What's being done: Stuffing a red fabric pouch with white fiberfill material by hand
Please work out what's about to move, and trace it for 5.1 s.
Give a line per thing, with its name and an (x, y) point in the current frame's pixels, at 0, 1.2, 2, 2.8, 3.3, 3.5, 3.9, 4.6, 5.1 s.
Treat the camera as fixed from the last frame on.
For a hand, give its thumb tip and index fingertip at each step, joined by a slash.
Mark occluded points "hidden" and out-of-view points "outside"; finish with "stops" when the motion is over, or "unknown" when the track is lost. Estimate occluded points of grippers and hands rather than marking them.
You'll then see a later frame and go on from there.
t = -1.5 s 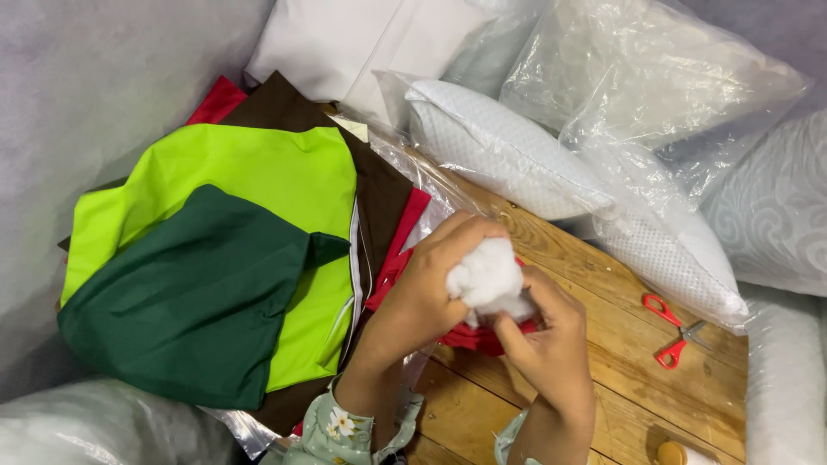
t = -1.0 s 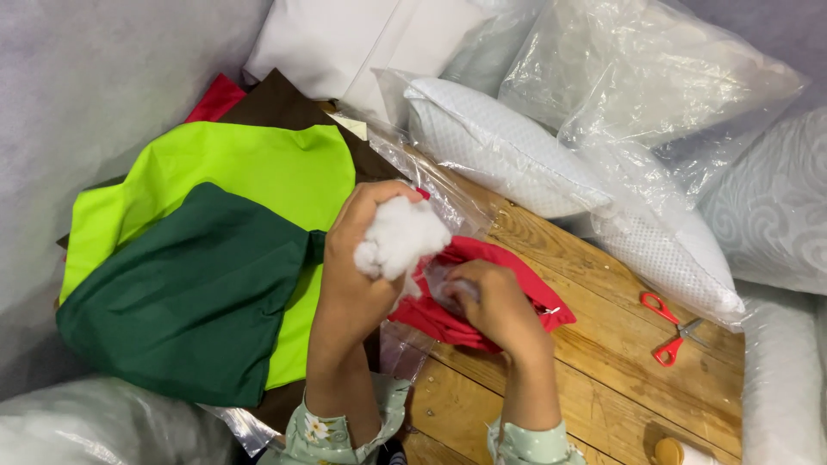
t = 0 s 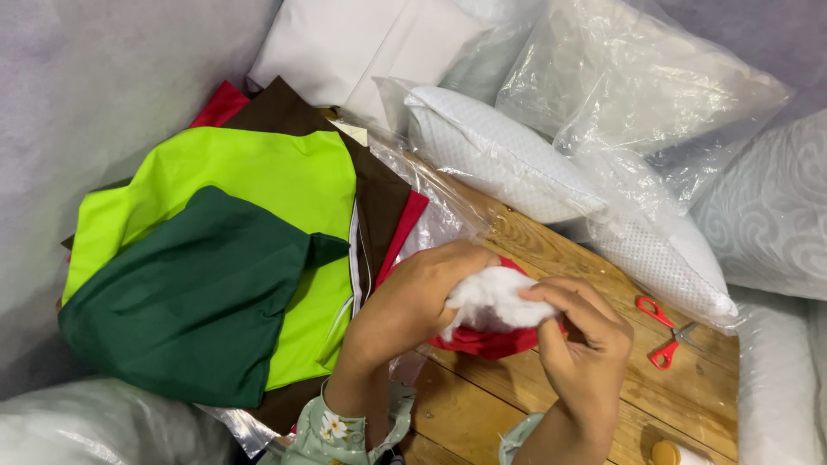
red fabric pouch: (488, 328) (455, 303) (495, 311) (488, 353) (463, 329) (483, 317) (486, 303) (488, 289) (476, 310)
small white fiberfill clump: (494, 298) (482, 285) (445, 272) (476, 319) (496, 320) (437, 311) (446, 299) (461, 277) (506, 303)
left hand: (456, 303)/(489, 280) (456, 289)/(465, 274) (422, 283)/(429, 266) (424, 317)/(475, 287) (422, 298)/(403, 287) (429, 266)/(420, 270) (433, 258)/(428, 266) (450, 258)/(447, 247) (509, 249)/(511, 250)
right hand: (554, 315)/(523, 296) (502, 296)/(500, 277) (447, 334)/(421, 335) (529, 319)/(507, 313) (539, 326)/(531, 313) (443, 319)/(441, 310) (443, 320)/(442, 312) (465, 312)/(459, 268) (513, 314)/(512, 280)

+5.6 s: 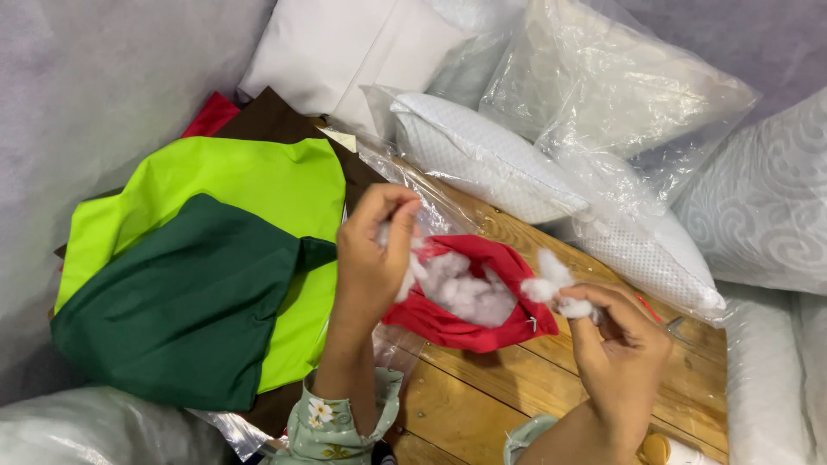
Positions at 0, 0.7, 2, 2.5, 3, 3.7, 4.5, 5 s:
red fabric pouch: (465, 294) (465, 294) (469, 298) (469, 303) (469, 303) (468, 294) (469, 296) (472, 311)
small white fiberfill clump: (403, 258) (448, 244) (423, 240) (483, 265) (488, 278) (515, 279) hidden hidden
left hand: (409, 207)/(416, 207) (453, 238)/(453, 191) (447, 240)/(439, 227) (477, 275)/(501, 240) (446, 270)/(480, 262) (444, 284)/(458, 261) (412, 284)/(423, 283) (397, 274)/(416, 282)
right hand: (573, 302)/(564, 294) (485, 302)/(467, 295) (478, 293)/(466, 287) (481, 307)/(518, 259) (535, 293)/(522, 290) (551, 291)/(549, 289) (426, 295)/(415, 293) (477, 322)/(479, 291)

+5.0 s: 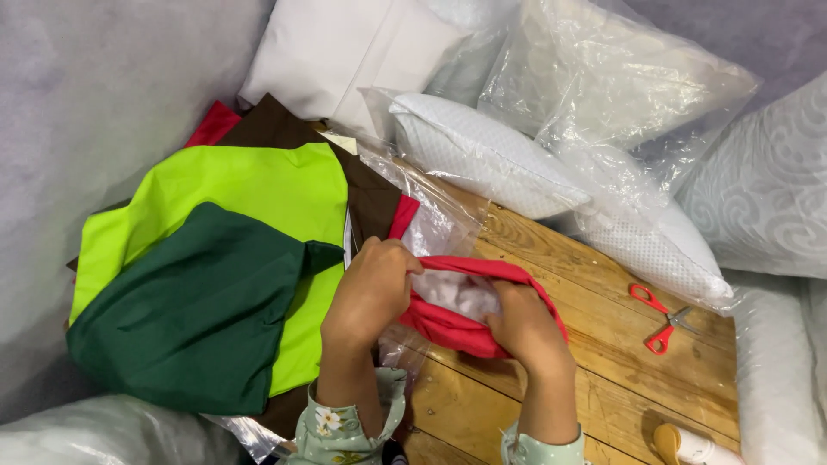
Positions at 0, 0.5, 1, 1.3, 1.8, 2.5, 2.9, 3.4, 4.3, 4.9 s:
red fabric pouch: (476, 306) (496, 402) outside (457, 452) outside outside outside outside (483, 461) (439, 450)
left hand: (399, 272)/(419, 279) (451, 358)/(456, 351) (398, 449)/(402, 412) (402, 449)/(409, 405) outside/(435, 445) outside/(439, 436) (446, 464)/(447, 444) outside/(458, 444) (396, 456)/(441, 405) (380, 431)/(403, 378)
right hand: (481, 317)/(482, 286) (490, 440)/(503, 336) outside/(540, 453) outside (600, 454)/(572, 423) (591, 454)/(565, 428) outside outside outside/(499, 404) (488, 464)/(503, 430)

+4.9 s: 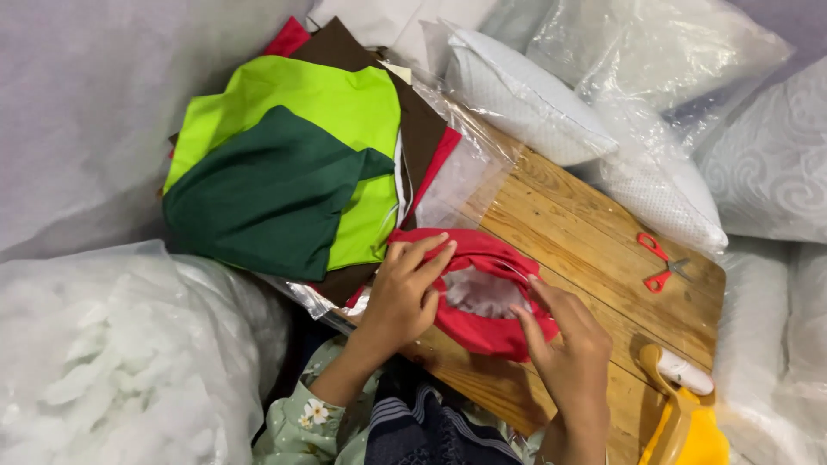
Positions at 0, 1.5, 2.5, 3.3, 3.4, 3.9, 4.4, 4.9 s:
red fabric pouch: (478, 292) (482, 323) (482, 323) (482, 323) (482, 323) (482, 323) (524, 297) (557, 271)
large white fiberfill clump: hidden (224, 387) (267, 282) (366, 279) (356, 338) (411, 376) (473, 294) (531, 304)
left hand: (426, 285)/(453, 242) outside (209, 416)/(89, 389) outside outside/(114, 463) (427, 387)/(425, 356) (487, 309)/(486, 263) (523, 314)/(544, 284)
right hand: (513, 310)/(530, 282) (267, 358)/(213, 359) (283, 285)/(270, 265) (263, 341)/(246, 310) (290, 339)/(276, 307) (461, 380)/(462, 357) (585, 295)/(572, 295) (619, 257)/(609, 252)

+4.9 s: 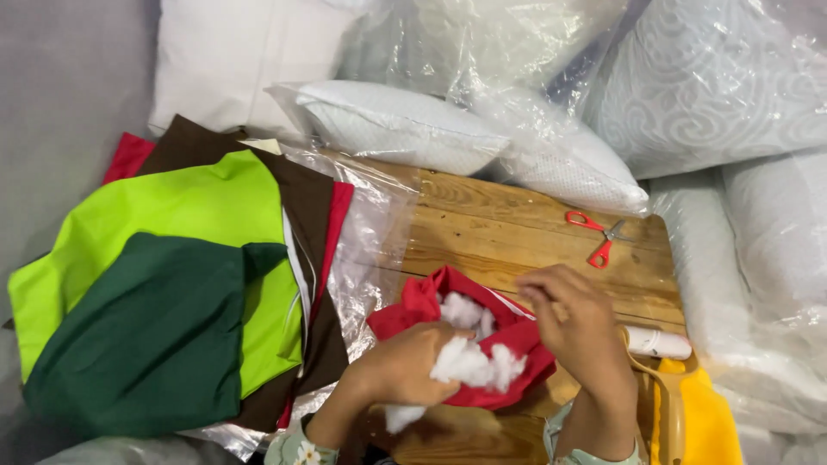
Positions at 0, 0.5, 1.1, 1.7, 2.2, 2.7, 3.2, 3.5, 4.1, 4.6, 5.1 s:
red fabric pouch: (465, 336) (467, 310) (507, 286) stops
large white fiberfill clump: (465, 366) (450, 389) (475, 264) (375, 240) (466, 267) (448, 272) (424, 258) (441, 281) (454, 284) (415, 291) (437, 276)
left hand: (457, 385)/(475, 334) (427, 407)/(456, 351) (488, 271)/(498, 258) (409, 228)/(407, 229) (486, 274)/(476, 242) (461, 290)/(463, 237) (456, 265)/(442, 230) (483, 286)/(473, 255) (501, 280)/(484, 270) (446, 264)/(444, 250) (464, 254)/(452, 244)
right hand: (530, 288)/(518, 285) (472, 354)/(473, 280) (537, 274)/(554, 217) (543, 285)/(539, 272) (524, 278)/(540, 227) (522, 269)/(519, 268) (473, 303)/(466, 299) (521, 279)/(512, 262) (483, 286)/(491, 280) (595, 281)/(587, 271) (462, 304)/(463, 294)

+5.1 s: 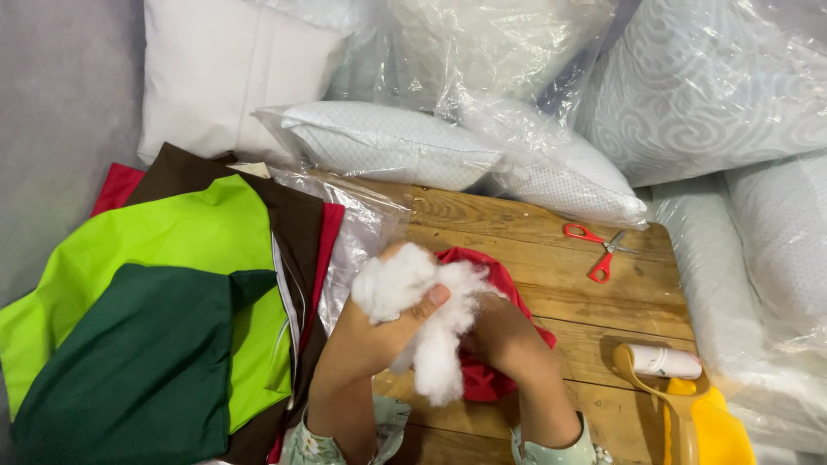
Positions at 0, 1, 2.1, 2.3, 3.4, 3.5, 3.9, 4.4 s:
large white fiberfill clump: (416, 307) (455, 360) (423, 365) (410, 361) (453, 299) (456, 303) (460, 318) (465, 336)
left hand: (443, 284)/(433, 273) (497, 371)/(491, 343) (428, 374)/(459, 342) (426, 362)/(445, 331) (476, 291)/(471, 264) (482, 295)/(466, 259) (478, 312)/(482, 287) (491, 345)/(481, 316)
right hand: (454, 327)/(456, 316) (506, 347)/(506, 350) (564, 337)/(566, 337) (574, 329)/(580, 331) (534, 294)/(534, 264) (509, 313)/(522, 256) (491, 313)/(486, 314) (502, 331)/(495, 331)

